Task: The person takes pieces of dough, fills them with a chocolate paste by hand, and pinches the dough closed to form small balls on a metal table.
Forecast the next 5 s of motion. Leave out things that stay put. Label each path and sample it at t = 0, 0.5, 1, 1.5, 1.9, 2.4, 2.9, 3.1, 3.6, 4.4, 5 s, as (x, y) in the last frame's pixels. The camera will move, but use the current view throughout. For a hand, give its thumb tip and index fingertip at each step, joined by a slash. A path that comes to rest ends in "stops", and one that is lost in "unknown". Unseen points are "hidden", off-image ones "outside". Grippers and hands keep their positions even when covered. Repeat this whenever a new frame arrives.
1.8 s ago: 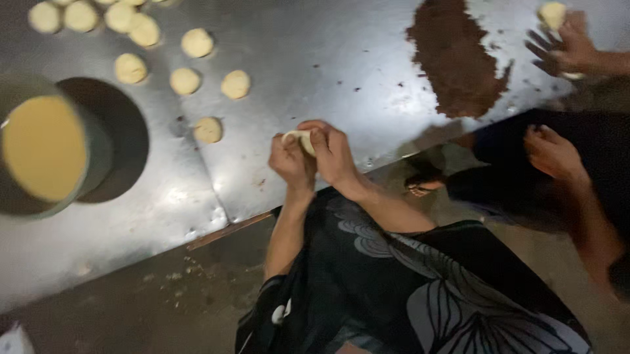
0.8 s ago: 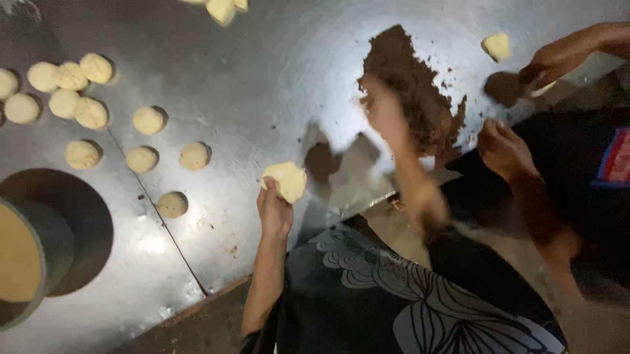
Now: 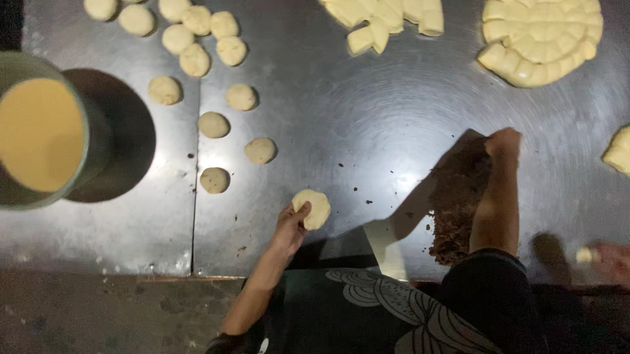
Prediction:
pale dough piece for a filled bun: (311, 208) (295, 187) (296, 203) (297, 195) (302, 201) (293, 189) (294, 190) (290, 188) (304, 198) (308, 205) (298, 209)
dab of chocolate paste: hidden (310, 189) (297, 201) (297, 195) (297, 190) (298, 185) (286, 197) hidden hidden hidden hidden
left hand: (306, 203)/(311, 198) (284, 187)/(294, 184) (300, 203)/(298, 192) (289, 202)/(292, 187) (304, 199)/(299, 188) (283, 189)/(285, 180) (277, 188)/(293, 177) (287, 186)/(292, 176) (308, 201)/(304, 184) (319, 209)/(315, 194) (304, 211)/(303, 195)
right hand: (479, 127)/(483, 123) (316, 192)/(323, 161) (303, 204)/(299, 179) (311, 212)/(299, 200) (312, 191)/(313, 187) (316, 191)/(322, 168) (306, 210)/(294, 196) (304, 213)/(295, 203) (305, 197)/(309, 175) (309, 203)/(300, 181) (316, 217)/(307, 211)

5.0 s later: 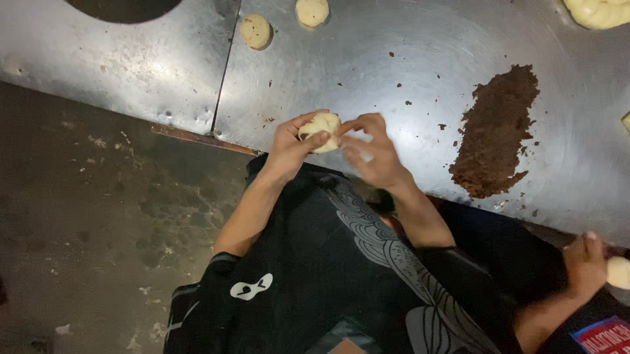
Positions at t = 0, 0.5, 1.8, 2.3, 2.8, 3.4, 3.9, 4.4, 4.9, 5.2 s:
pale dough piece for a filled bun: (321, 132) (322, 132) (318, 132) (312, 123) (308, 130) (322, 124) (325, 130) (335, 126) (380, 126) (334, 112)
left hand: (326, 135)/(327, 114) (326, 132)/(333, 109) (331, 143)/(326, 114) (323, 131)/(325, 108) (314, 126)/(319, 108) (326, 124)/(330, 109) (331, 135)/(331, 114) (320, 127)/(331, 111) (299, 120)/(345, 92) (344, 117)/(336, 87)
right hand: (343, 149)/(336, 139) (326, 156)/(325, 134) (333, 120)/(323, 94) (332, 139)/(321, 125) (327, 129)/(318, 119) (322, 142)/(337, 117) (343, 130)/(347, 101) (341, 148)/(345, 126) (380, 139)/(394, 113) (363, 145)/(380, 109)

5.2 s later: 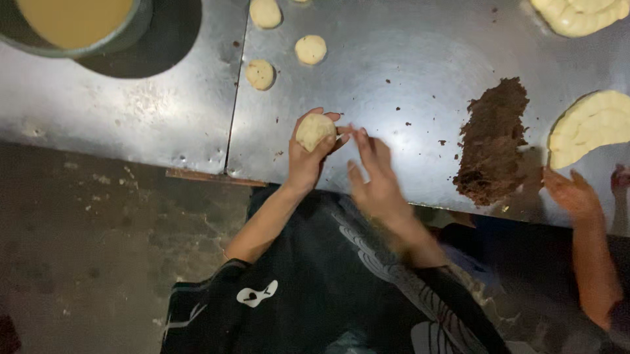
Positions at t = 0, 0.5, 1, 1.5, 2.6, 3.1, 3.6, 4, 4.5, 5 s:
pale dough piece for a filled bun: (316, 133) (318, 144) (321, 144) hidden (207, 80) (228, 45) stops
squarish pale dough piece: hidden hidden hidden hidden hidden outside (380, 123) (379, 147) (359, 152) (383, 153)
small rectangular dough piece: hidden hidden hidden hidden hidden outside (364, 129) (325, 97) (357, 101) (357, 101)
left hand: (330, 138)/(322, 112) (328, 156)/(333, 130) (293, 132)/(309, 128) (250, 160)/(240, 147) (220, 87)/(195, 67) (202, 125)/(164, 102) (333, 135)/(334, 131) (331, 99)/(330, 97) (356, 132)/(354, 139) (354, 137)/(358, 130)
right hand: (349, 162)/(360, 128) (321, 167)/(314, 154) (318, 158)/(324, 132) (319, 121)/(351, 88) (403, 85)/(407, 70) outside (376, 131)/(379, 124) (379, 150)/(385, 149) (359, 159)/(361, 151) (404, 138)/(394, 147)

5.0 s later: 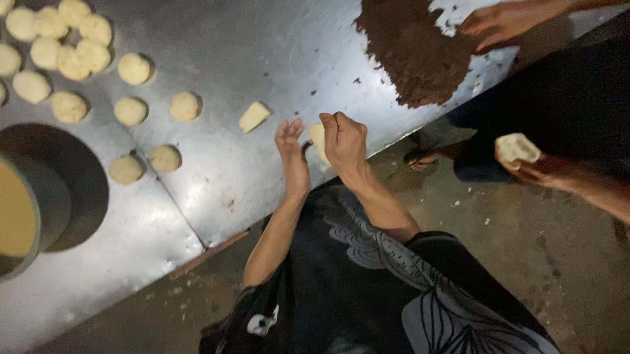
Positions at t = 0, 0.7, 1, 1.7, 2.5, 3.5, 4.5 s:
squarish pale dough piece: (321, 142) (299, 147) (277, 141) (264, 141) (258, 154) (259, 148) (260, 156)
dab of chocolate paste: hidden hidden hidden (287, 141) (262, 155) (273, 162) hidden
left hand: (295, 142)/(295, 132) (309, 149)/(301, 137) (268, 145)/(275, 133) (250, 151)/(261, 135) (257, 158)/(260, 147) (260, 143)/(267, 131) (267, 154)/(269, 138)
right hand: (327, 115)/(328, 126) (388, 37)/(394, 3) (410, 32)/(414, 21) (294, 135)/(279, 119) (277, 141)/(266, 108) (279, 157)/(275, 156) (288, 167)/(273, 167)

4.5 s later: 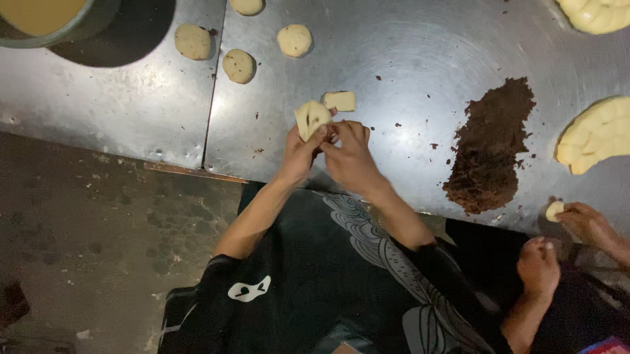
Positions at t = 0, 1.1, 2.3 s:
squarish pale dough piece: (313, 120) (323, 143) (329, 132)
left hand: (323, 125)/(331, 112) (326, 137)/(339, 131) (340, 134)/(340, 121)
right hand: (327, 150)/(317, 139) (325, 141)/(318, 128) (346, 145)/(336, 118)

